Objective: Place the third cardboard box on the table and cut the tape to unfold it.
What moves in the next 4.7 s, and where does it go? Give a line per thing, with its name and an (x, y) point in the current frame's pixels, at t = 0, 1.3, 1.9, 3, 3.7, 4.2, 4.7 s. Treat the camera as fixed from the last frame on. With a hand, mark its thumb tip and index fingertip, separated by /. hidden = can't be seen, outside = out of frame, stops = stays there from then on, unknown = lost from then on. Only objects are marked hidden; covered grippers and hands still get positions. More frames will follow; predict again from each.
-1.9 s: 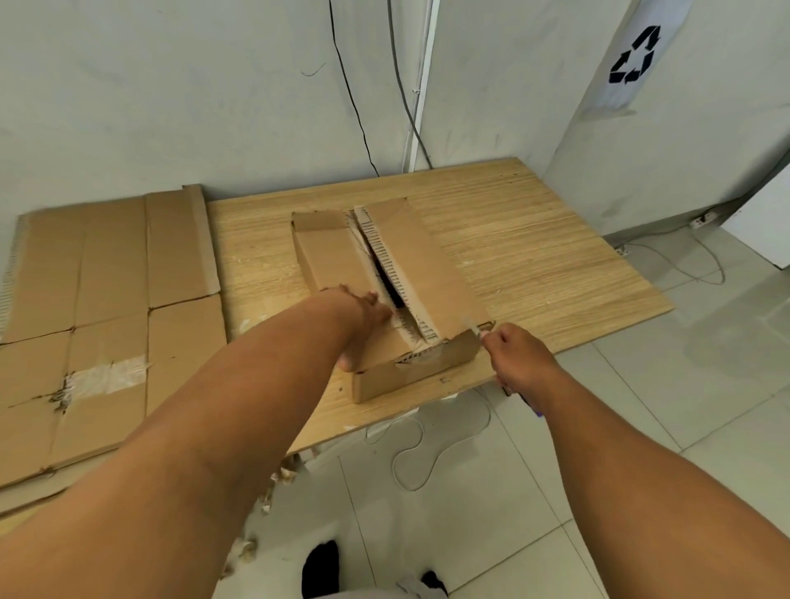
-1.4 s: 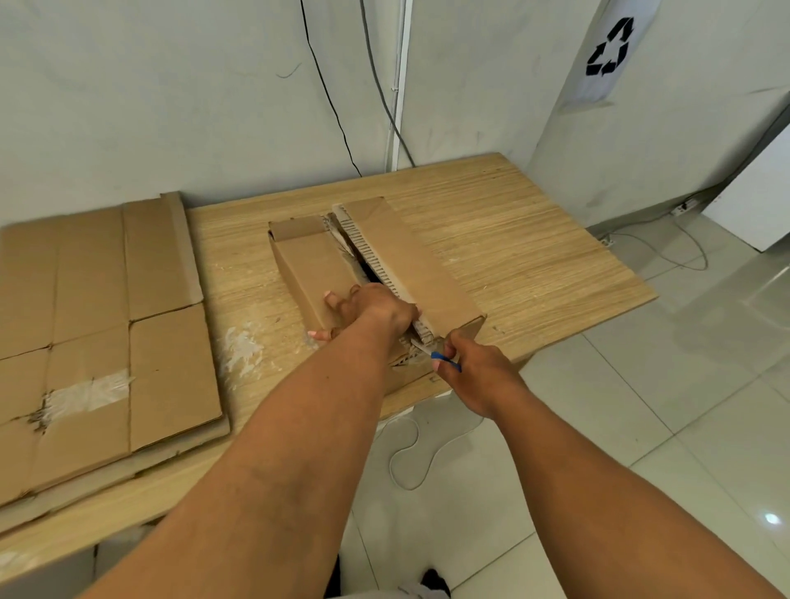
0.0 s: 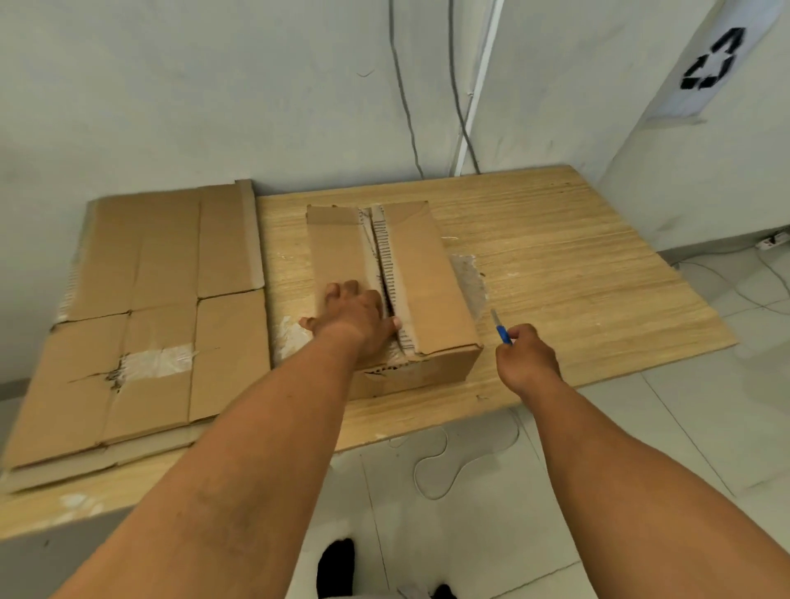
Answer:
cardboard box with yellow printed inside: (389, 294) (379, 302) (357, 291) (368, 309) (371, 307) (380, 280) (429, 263)
blue utility knife: (504, 333) (458, 368) hidden hidden hidden hidden hidden
left hand: (398, 318)/(378, 306) (382, 275)/(337, 280) (299, 308)/(289, 306) (305, 265)/(271, 240) (310, 245)/(275, 224) (258, 162)/(282, 197) (421, 201)/(413, 188)
right hand: (507, 345)/(507, 336) (443, 319)/(467, 301) (348, 325)/(356, 298) (362, 244)/(370, 265) (338, 235)/(333, 204) (265, 162)/(259, 209) (398, 132)/(404, 163)

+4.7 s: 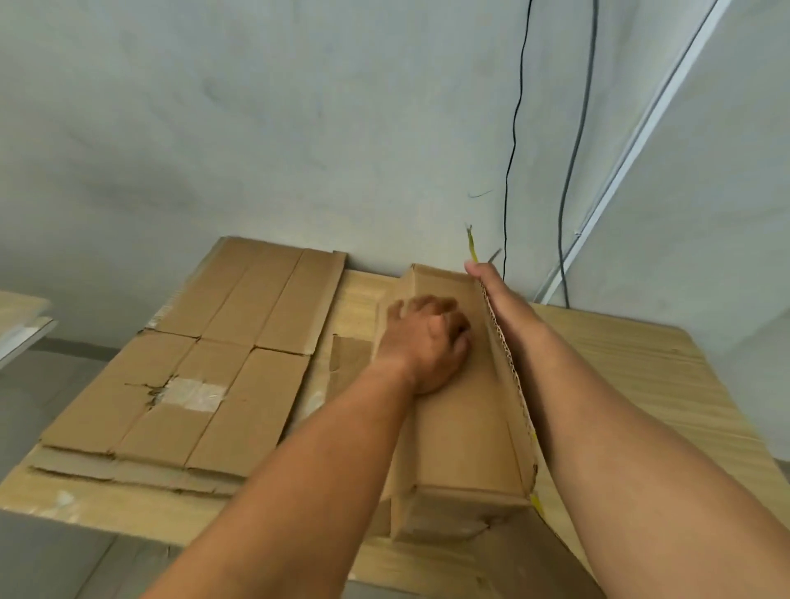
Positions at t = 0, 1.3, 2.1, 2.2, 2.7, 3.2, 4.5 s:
cardboard box with yellow printed inside: (459, 401) (455, 417) (459, 398) (456, 390) (446, 404) (420, 388) (409, 389)
left hand: (472, 333)/(471, 316) (427, 500)/(414, 500) (437, 245)/(419, 267) (441, 243)/(404, 264) (390, 339)/(392, 341) (369, 325)/(363, 323) (379, 405)/(359, 352)
right hand: (465, 267)/(461, 297) (440, 294)/(453, 266) (470, 250)/(472, 265) (499, 245)/(505, 272) (503, 329)/(560, 301) (475, 377)/(501, 338) (435, 434)/(465, 380)

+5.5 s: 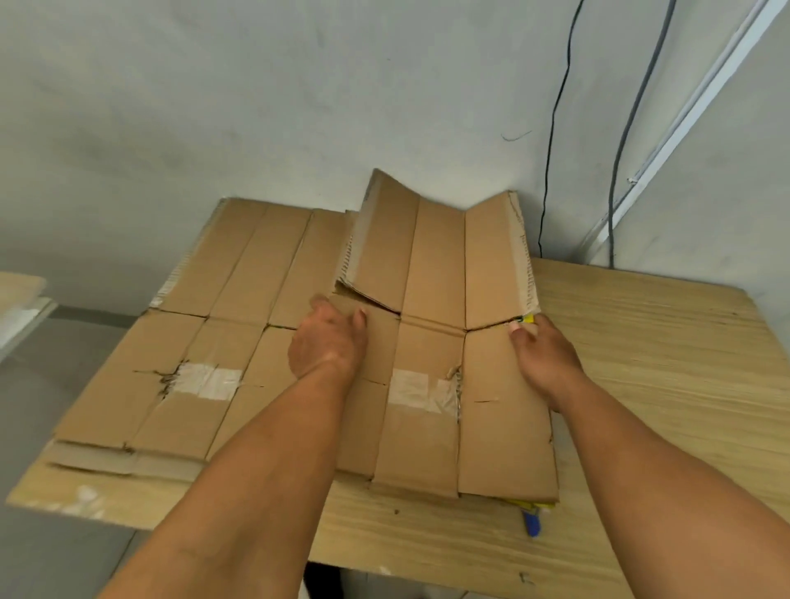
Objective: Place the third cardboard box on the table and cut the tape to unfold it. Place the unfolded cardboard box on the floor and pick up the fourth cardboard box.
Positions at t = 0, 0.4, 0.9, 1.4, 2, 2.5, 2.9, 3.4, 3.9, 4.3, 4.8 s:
cardboard box with yellow printed inside: (430, 346) (319, 328) (242, 336) (249, 335) (266, 305) stops
left hand: (360, 305)/(328, 312) (231, 272)/(194, 297) (132, 291)/(125, 319) (172, 306)/(139, 319) (244, 302)/(241, 291) (560, 458)/(542, 437) outside outside outside outside outside
right hand: (512, 321)/(521, 318) (395, 297)/(413, 294) (302, 317)/(333, 318) (300, 332)/(336, 330) (313, 322)/(336, 319) (600, 484)/(605, 467) outside outside outside outside outside

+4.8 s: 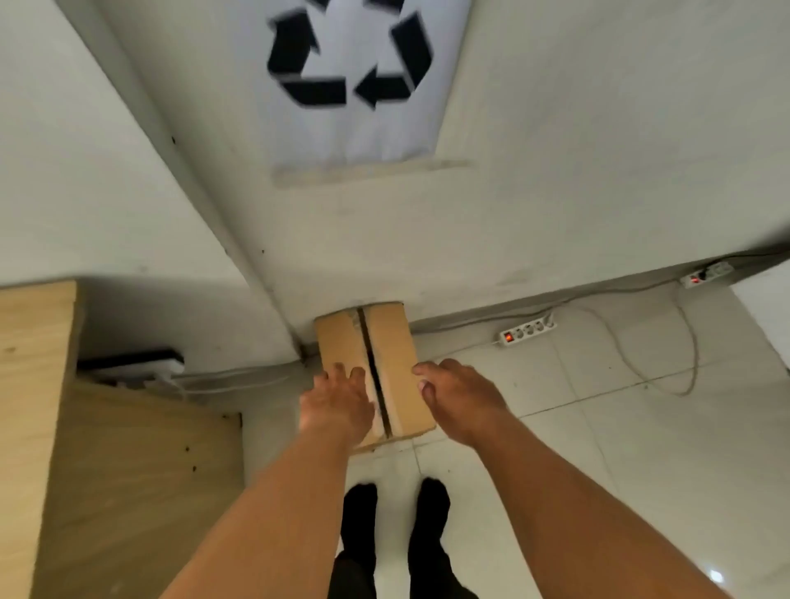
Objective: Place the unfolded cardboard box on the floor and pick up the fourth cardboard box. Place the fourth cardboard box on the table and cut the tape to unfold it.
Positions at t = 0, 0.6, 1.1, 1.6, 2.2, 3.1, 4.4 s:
plain brown taped cardboard box: (373, 373) (373, 373) (376, 366) (393, 359) outside hidden outside
left hand: (374, 395)/(359, 368) (363, 406)/(335, 375) (369, 400)/(322, 376) (352, 359)/(304, 344) outside unknown
right hand: (423, 375)/(413, 361) (402, 388)/(406, 360) (399, 389)/(414, 353) (423, 330)/(436, 306) (369, 587)/(384, 420) unknown

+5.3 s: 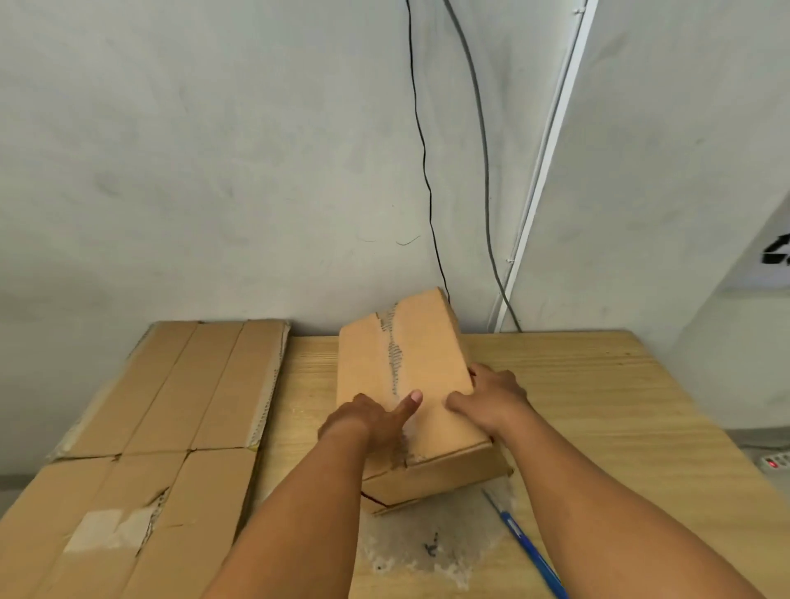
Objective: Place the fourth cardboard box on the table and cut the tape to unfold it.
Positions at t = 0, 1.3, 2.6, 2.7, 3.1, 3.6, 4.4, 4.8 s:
plain brown taped cardboard box: (413, 398) (388, 399) (372, 403) (375, 400) (387, 399) (368, 418) (386, 439) (395, 468)
left hand: (419, 389)/(366, 411) (373, 336)/(344, 351) (357, 387)/(312, 385) (359, 373)/(318, 387) (362, 379)/(328, 396) (314, 445)/(310, 401) (409, 515)/(356, 433) (388, 531)/(351, 499)
right hand: (436, 397)/(459, 377) (400, 363)/(408, 338) (382, 430)/(396, 389) (389, 425)/(402, 385) (392, 430)/(409, 391) (376, 458)/(386, 412) (410, 501)/(409, 450) (529, 553)/(532, 529)

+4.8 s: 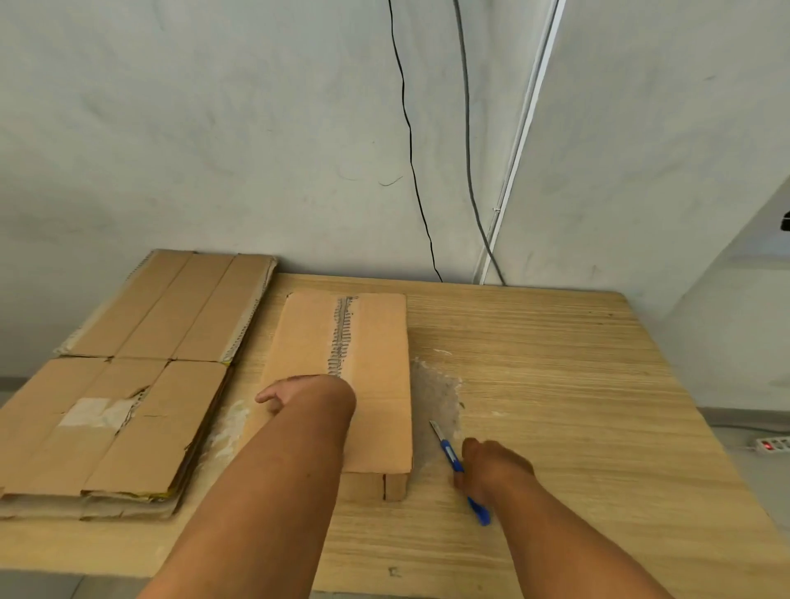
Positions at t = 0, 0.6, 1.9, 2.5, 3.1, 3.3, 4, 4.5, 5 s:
blue utility knife: (462, 473) (461, 461) (368, 312) (366, 317) hidden hidden hidden hidden hidden
left hand: (325, 439)/(301, 411) (341, 402)/(320, 367) (312, 307)/(326, 299) (310, 303)/(326, 300) (308, 304)/(322, 300) (308, 306)/(323, 300) (313, 306)/(323, 301) (324, 329)/(335, 305) (335, 359)/(347, 345)
right hand: (454, 475)/(466, 458) (448, 434)/(475, 423) (341, 308)/(345, 290) (342, 312)/(343, 297) (344, 320)/(345, 309) (344, 329)/(345, 317) (340, 372)/(352, 360) (337, 415)/(349, 398) (333, 464)/(336, 441)

